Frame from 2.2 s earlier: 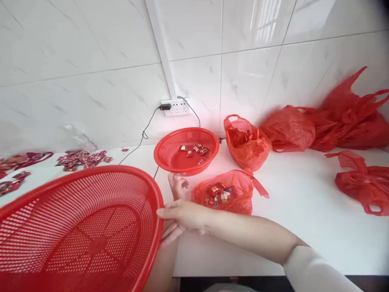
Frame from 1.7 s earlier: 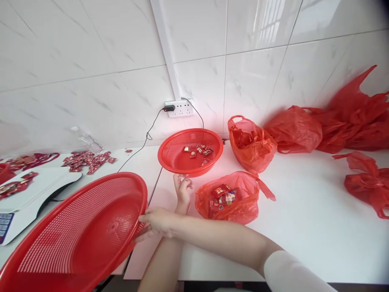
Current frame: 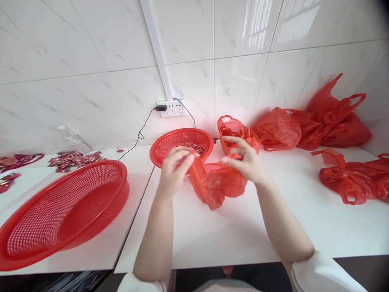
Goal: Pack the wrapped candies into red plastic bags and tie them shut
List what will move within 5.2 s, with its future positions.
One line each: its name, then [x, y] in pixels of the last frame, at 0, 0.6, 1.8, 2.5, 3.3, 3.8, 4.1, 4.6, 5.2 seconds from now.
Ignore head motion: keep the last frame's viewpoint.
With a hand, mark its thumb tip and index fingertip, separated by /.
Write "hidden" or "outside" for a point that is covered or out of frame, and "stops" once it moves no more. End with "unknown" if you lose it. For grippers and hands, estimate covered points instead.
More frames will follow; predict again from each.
red plastic bag: [216, 183] [218, 173] [209, 171] [210, 186] [210, 177] [209, 168] [211, 177] [211, 173] [210, 179]
left hand: [193, 156]/[197, 157] [204, 154]/[209, 156] [200, 151]/[198, 163] [212, 165]/[219, 171] [206, 158]/[214, 159] [207, 162]/[207, 151] [217, 176]/[218, 162] [210, 168]/[210, 165] [210, 168]/[215, 163]
right hand: [221, 159]/[222, 142] [236, 141]/[238, 138] [212, 150]/[210, 153] [214, 158]/[212, 161] [225, 161]/[232, 169] [230, 160]/[226, 163] [221, 172]/[208, 151] [214, 168]/[206, 157] [215, 166]/[214, 167]

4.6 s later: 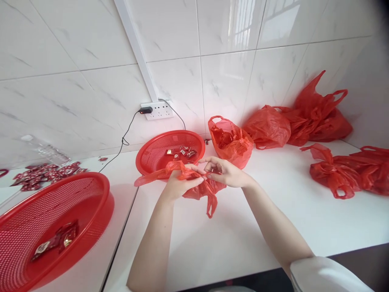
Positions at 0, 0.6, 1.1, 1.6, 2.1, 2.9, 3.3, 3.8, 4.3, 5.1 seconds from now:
red plastic bag: [204, 185] [203, 194] [210, 189] [219, 192] [218, 200] [361, 170] stops
red bag stuffed with bags: [232, 144] [232, 144] [232, 144] [232, 144] [232, 144] [232, 144] [232, 144] [231, 139] [238, 151] [238, 151]
red plastic bag: hidden hidden hidden hidden hidden hidden hidden hidden [263, 103] [204, 157]
left hand: [203, 176]/[203, 172] [203, 177]/[208, 171] [198, 174]/[205, 172] [201, 184]/[206, 184] [203, 171]/[204, 172] [198, 178]/[200, 178] [203, 181]/[204, 181] [202, 184]/[204, 182] [205, 182]/[206, 181] [201, 164]/[205, 161]
right hand: [207, 176]/[198, 164] [209, 174]/[207, 175] [215, 159]/[217, 157] [238, 176]/[238, 179] [220, 199]/[208, 193] [341, 163]/[337, 163] [262, 126]/[251, 125] [247, 128]/[242, 130] [260, 116]/[262, 97] [216, 165]/[214, 151]

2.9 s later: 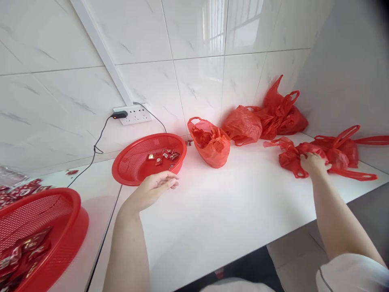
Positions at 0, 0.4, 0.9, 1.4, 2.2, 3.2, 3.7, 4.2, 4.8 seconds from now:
red plastic bag: hidden hidden hidden [227, 106] [175, 159] [199, 179] [194, 182] [181, 201] [192, 201]
left hand: [176, 181]/[179, 181] [181, 183]/[183, 183] [180, 186]/[184, 184] [182, 183]/[185, 183] [176, 167]/[182, 163] [191, 190]/[195, 195] [192, 194]/[190, 177] [185, 219]/[194, 211] [184, 211]/[179, 207]
right hand: [299, 153]/[296, 153] [231, 126]/[223, 126] [221, 129]/[218, 131] [229, 118]/[228, 101] [189, 166]/[189, 153] [204, 168]/[208, 174] [197, 193]/[194, 194] unknown

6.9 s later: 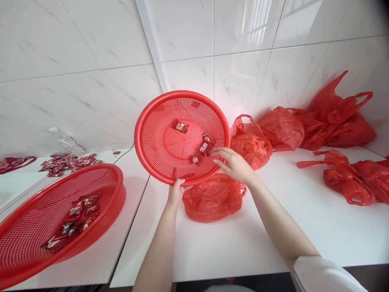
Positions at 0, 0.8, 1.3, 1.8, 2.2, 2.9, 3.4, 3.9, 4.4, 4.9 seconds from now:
red plastic colander basket: [182, 138] [195, 138] [190, 138] [197, 139] [200, 140] [181, 134] [196, 135] [194, 136] [196, 139] [189, 137]
red and gold wrapped candy: [180, 127] [204, 174] [212, 188] [221, 204] stops
dark red wrapped candy: hidden hidden hidden hidden [216, 164] [205, 192] stops
red candy with round logo: [196, 160] [197, 165] [198, 167] [201, 179] [201, 171] [193, 166] [205, 179] [215, 201] stops
bunch of red wrapped candies: [206, 145] [215, 150] [208, 150] [217, 155] [213, 155] [205, 154] [215, 158] [210, 159] [208, 177] [217, 174]
left hand: [185, 178]/[185, 172] [194, 181]/[193, 172] [192, 181]/[192, 174] [196, 181]/[198, 175] [196, 182]/[196, 176] [189, 179]/[188, 170] [196, 182]/[198, 176] [194, 181]/[194, 175] [191, 180]/[192, 174] [189, 179]/[189, 173]
right hand: [216, 161]/[210, 156] [203, 181]/[197, 176] [206, 181]/[209, 182] [206, 178]/[200, 174] [219, 154]/[220, 160] [207, 173]/[211, 178] [204, 187]/[199, 178] [211, 167]/[206, 157] [204, 187]/[197, 173] [213, 176]/[205, 161]

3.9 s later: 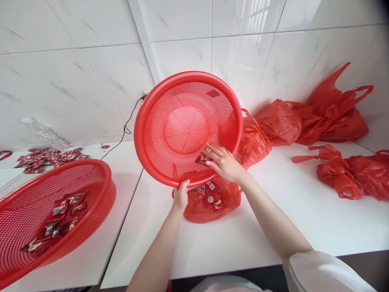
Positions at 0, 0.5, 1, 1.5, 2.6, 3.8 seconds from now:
red plastic colander basket: [53, 217] [53, 217] [53, 217] [53, 217] [46, 223] [163, 149]
red plastic colander basket: [188, 130] [191, 133] [183, 132] [173, 131] [204, 93] [45, 254]
bunch of red wrapped candies: [205, 156] [204, 174] [213, 171] [207, 191] stops
left hand: [189, 178]/[188, 172] [185, 177]/[186, 171] [183, 176]/[183, 170] [178, 174]/[179, 169] [134, 182]/[122, 185] [175, 170]/[175, 166]
right hand: [207, 164]/[202, 153] [199, 185]/[192, 170] [209, 174]/[201, 157] [215, 156]/[217, 162] [241, 142]/[228, 146] [144, 220]/[145, 234]

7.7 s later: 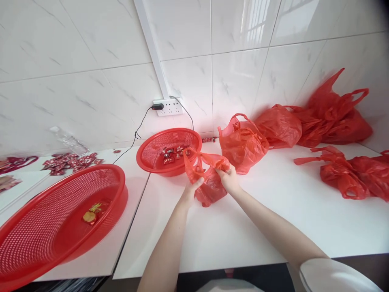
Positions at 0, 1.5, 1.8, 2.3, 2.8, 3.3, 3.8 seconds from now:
red plastic bag: [210, 183] [209, 199] [213, 197] [213, 200] [209, 186] [212, 194] [213, 198]
right hand: [214, 167]/[216, 168] [210, 193]/[204, 188] [224, 172]/[222, 176] [228, 174]/[230, 181] [217, 200]/[224, 205] [223, 191]/[212, 171] [224, 195]/[211, 177]

